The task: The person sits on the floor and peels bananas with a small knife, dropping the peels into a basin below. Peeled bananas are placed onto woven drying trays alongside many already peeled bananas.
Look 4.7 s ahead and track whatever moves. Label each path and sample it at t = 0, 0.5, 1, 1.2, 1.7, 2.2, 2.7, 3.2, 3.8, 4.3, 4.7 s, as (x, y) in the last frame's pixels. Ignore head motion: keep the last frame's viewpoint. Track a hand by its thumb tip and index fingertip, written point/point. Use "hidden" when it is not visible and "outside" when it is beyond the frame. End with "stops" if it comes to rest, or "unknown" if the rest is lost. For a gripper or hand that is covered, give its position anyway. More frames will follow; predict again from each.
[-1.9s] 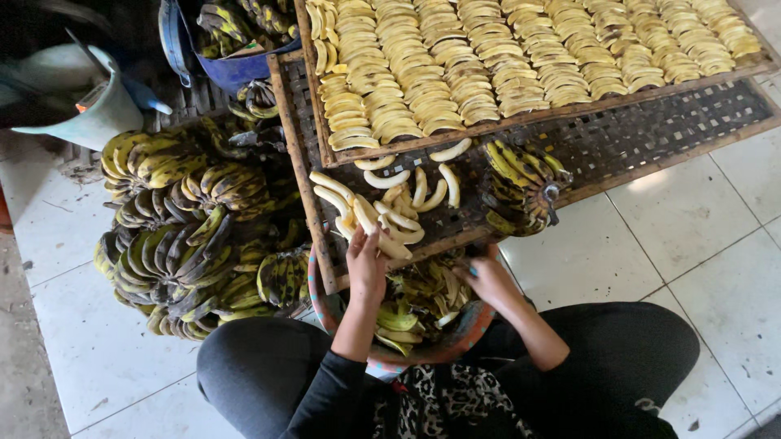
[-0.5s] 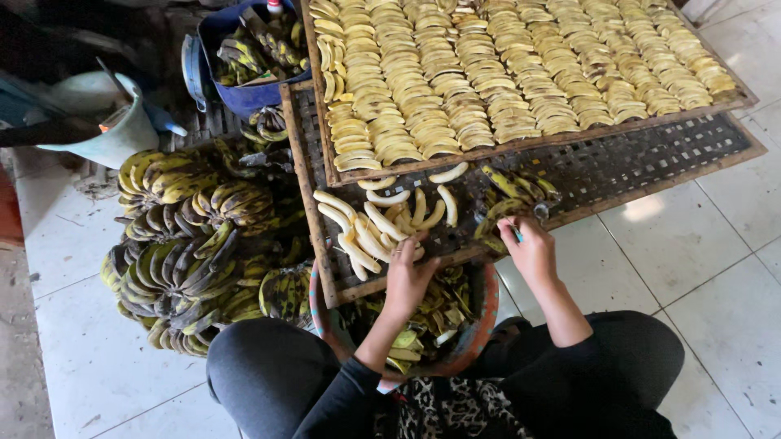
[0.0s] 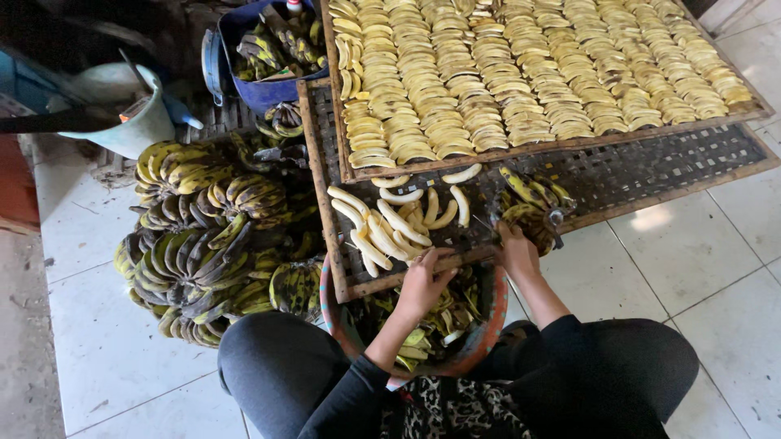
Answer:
small knife with blue handle: (491, 230) (489, 266) (463, 267) (467, 274) (473, 287) (460, 268) (459, 258) (456, 259) (475, 292) (455, 277) (443, 284)
dark-spotted yellow banana: (517, 215) (458, 258) (447, 273) (440, 279) (391, 277) (395, 260) (414, 269) (412, 269) (371, 249) (390, 259) (390, 265)
left hand: (455, 272)/(449, 247) (461, 275)/(451, 246) (446, 282)/(437, 254) (442, 288)/(433, 260) (413, 278)/(395, 252) (402, 261)/(398, 243) (423, 275)/(418, 253) (412, 275)/(416, 253) (375, 251)/(374, 227) (375, 249)/(383, 233) (371, 247)/(386, 234)
right hand: (494, 245)/(497, 216) (474, 265)/(484, 235) (467, 272)/(472, 254) (458, 271)/(461, 263) (471, 266)/(470, 294) (437, 271)/(442, 258) (435, 255)/(430, 254) (433, 260)/(431, 259) (471, 254)/(470, 260) (435, 274)/(442, 271) (422, 280)/(425, 271)

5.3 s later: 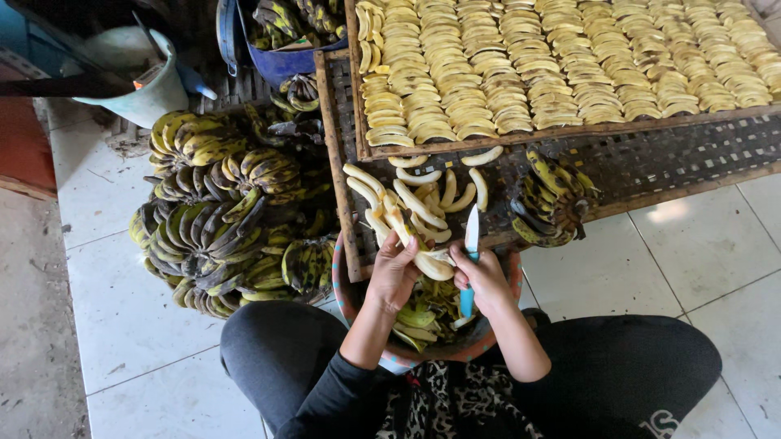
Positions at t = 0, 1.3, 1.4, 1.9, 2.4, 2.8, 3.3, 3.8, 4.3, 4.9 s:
small knife with blue handle: (470, 254) (497, 248) (500, 251) (535, 228) (471, 234) (535, 170) (558, 162) (626, 145) (560, 175) (526, 214)
dark-spotted yellow banana: (411, 246) (457, 240) (463, 237) (450, 236) (358, 203) (387, 198) (364, 178) stops
dark-spotted yellow-green banana: hidden hidden hidden hidden hidden hidden hidden (543, 213) (538, 176) (505, 215)
small bunch of spotted bananas: (553, 201) (553, 201) (553, 201) (553, 201) (553, 201) (553, 201) (544, 219) (538, 202) (554, 202) (547, 199)
large piece of banana peel: (437, 257) (468, 233) (478, 228) (509, 220) (448, 283) (448, 283) (448, 283) (448, 283) (448, 283) hidden
left hand: (412, 238)/(411, 219) (463, 232)/(460, 211) (459, 232)/(456, 209) (437, 226)/(434, 208) (375, 204)/(356, 193) (437, 196)/(427, 171) (540, 176)/(532, 158) (567, 221)/(589, 206) (532, 189)/(526, 168) (495, 233)/(494, 206)
right hand: (451, 251)/(448, 253) (488, 230)/(482, 229) (495, 227)/(487, 230) (523, 212)/(516, 221) (474, 242)/(481, 236) (537, 173)/(541, 169) (557, 160)/(558, 151) (623, 141)/(626, 130) (562, 182)/(567, 151) (526, 222)/(526, 195)

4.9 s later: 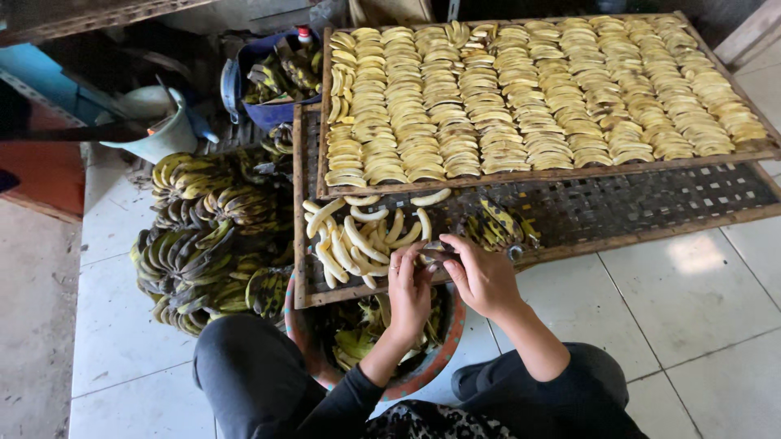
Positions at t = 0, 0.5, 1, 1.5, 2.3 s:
small knife with blue handle: (447, 254) (410, 258) (449, 295) (424, 269) (422, 281)
dark-spotted yellow-green banana: (431, 254) (403, 271) (351, 281) (392, 275) (389, 282)
left hand: (428, 270)/(423, 245) (401, 281)/(400, 260) (350, 287)/(329, 274) (392, 276)/(398, 270) (382, 266)/(390, 263)
right hand: (446, 260)/(446, 236) (418, 259)/(417, 257) (441, 278)/(438, 284) (403, 277)/(410, 266) (410, 261)/(409, 268)

